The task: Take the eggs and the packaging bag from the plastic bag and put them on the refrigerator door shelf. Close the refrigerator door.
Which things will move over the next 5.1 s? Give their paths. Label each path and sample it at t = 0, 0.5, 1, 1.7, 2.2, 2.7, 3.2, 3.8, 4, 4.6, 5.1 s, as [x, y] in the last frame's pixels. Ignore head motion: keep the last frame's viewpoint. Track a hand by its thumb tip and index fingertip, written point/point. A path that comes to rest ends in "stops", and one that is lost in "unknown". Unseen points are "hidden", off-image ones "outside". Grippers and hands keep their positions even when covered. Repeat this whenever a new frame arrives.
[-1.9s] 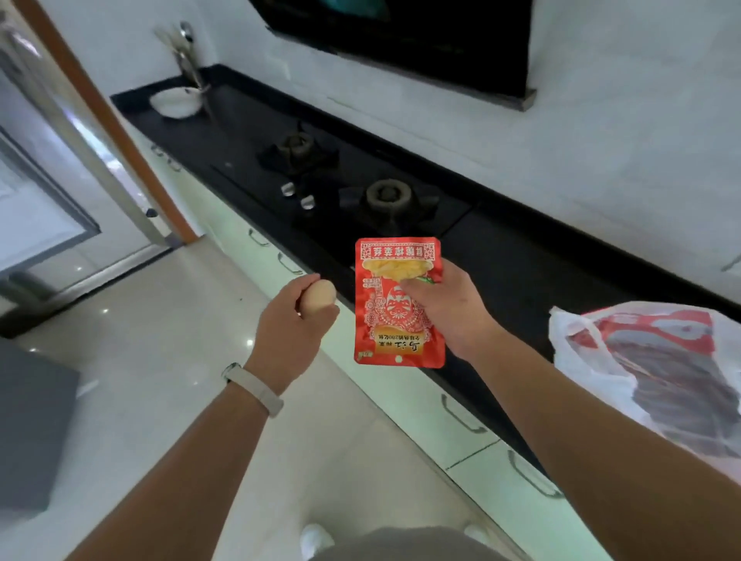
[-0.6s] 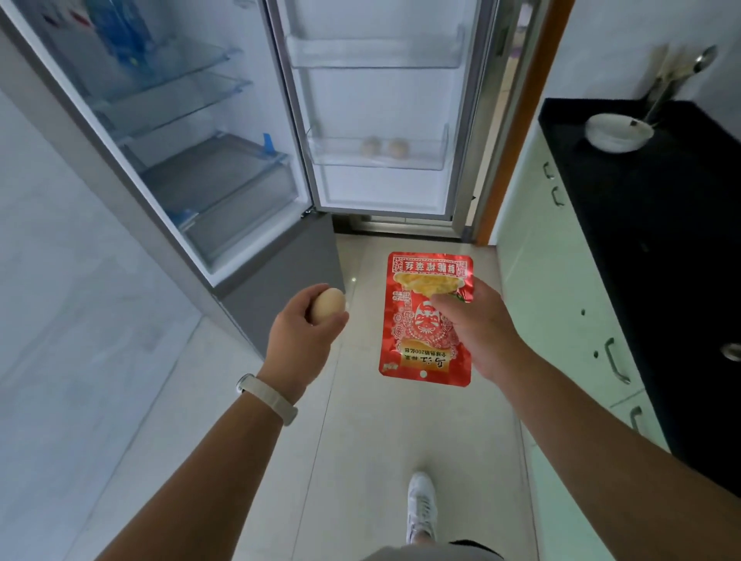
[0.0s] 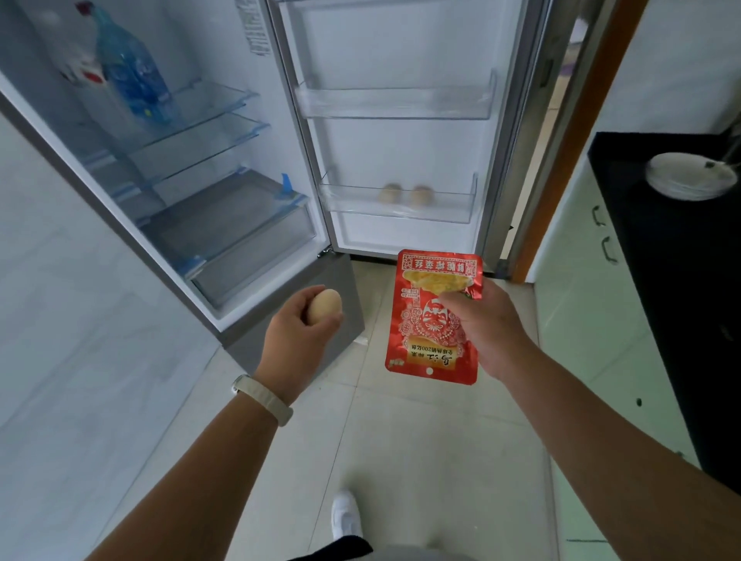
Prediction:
brown egg: [324, 305] [313, 230] [332, 180] [354, 157] [356, 153] [364, 174] [365, 181] [366, 188] stops
red food packet: [434, 316] [391, 239] [391, 204] [397, 77] [392, 45] [405, 72] stops
left hand: [340, 311]/[329, 288] [318, 230]/[314, 214] [336, 178]/[330, 163] [359, 154]/[355, 145] [356, 157]/[351, 155] [365, 186]/[366, 181] [368, 197]/[372, 195] [372, 177]/[374, 169] [372, 169]/[373, 159] [371, 170]/[368, 160] [356, 184]/[357, 167]
right hand: [435, 288]/[438, 278] [389, 214]/[393, 210] [389, 185]/[393, 180] [398, 58]/[403, 49] [395, 35]/[398, 21] [411, 55]/[416, 49] [420, 57]/[430, 54] [406, 116]/[414, 102] [408, 139]/[415, 126] [401, 167]/[411, 163] [391, 179]/[405, 175]

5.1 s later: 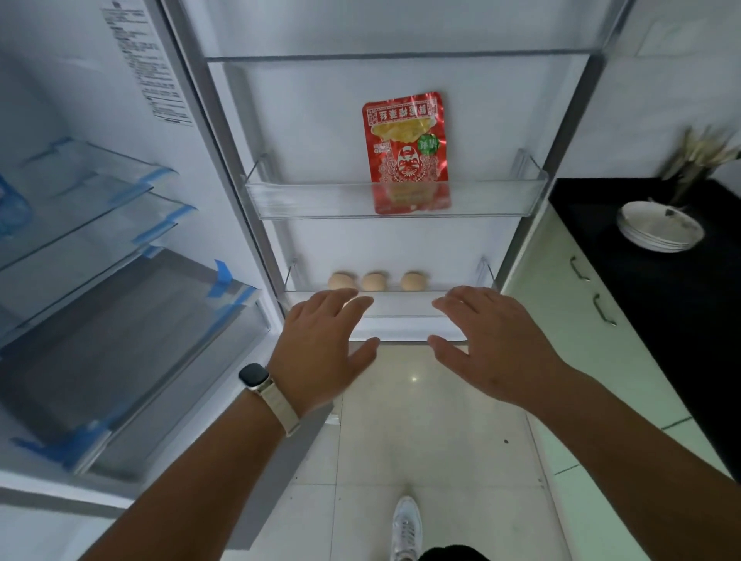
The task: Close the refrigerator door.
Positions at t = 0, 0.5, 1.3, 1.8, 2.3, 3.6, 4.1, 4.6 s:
gray refrigerator door: [399, 139] [399, 139] [399, 139] [399, 139] [399, 139] [422, 113] [427, 127] [389, 175]
left hand: [373, 340]/[363, 302] [451, 368]/[439, 328] [665, 305]/[628, 268] [637, 200]/[619, 157] [606, 133]/[620, 77] [581, 125]/[603, 69] [596, 168]/[639, 102] [611, 259]/[647, 199]
right hand: [436, 337]/[441, 313] [520, 358]/[514, 325] [723, 293]/[679, 267] [711, 218]/[662, 191] [620, 114]/[617, 73] [586, 106]/[578, 59] [610, 148]/[593, 91] [637, 227]/[564, 159]

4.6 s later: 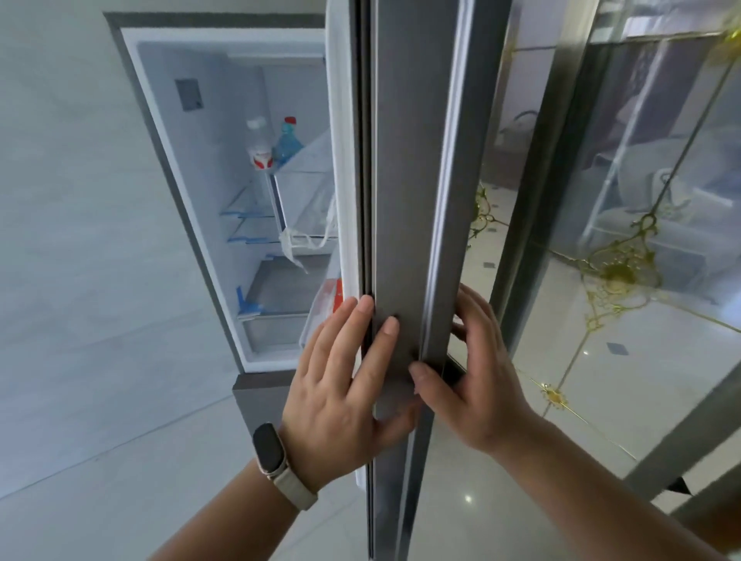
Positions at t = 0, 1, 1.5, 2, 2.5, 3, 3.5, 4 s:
gray refrigerator door: [411, 254] [281, 208] [258, 196] [253, 188] [250, 179] [254, 170] [248, 178] [250, 183]
left hand: [416, 380]/[387, 312] [199, 325]/[148, 282] [174, 277]/[106, 248] [170, 255]/[111, 218] [174, 237]/[133, 211] [184, 222]/[155, 199] [183, 228]/[155, 198] [171, 250]/[166, 226]
right hand: [415, 352]/[442, 285] [231, 296]/[229, 249] [213, 263]/[200, 232] [211, 245]/[197, 223] [208, 231]/[195, 211] [215, 220]/[202, 199] [215, 222]/[201, 199] [211, 249]/[225, 233]

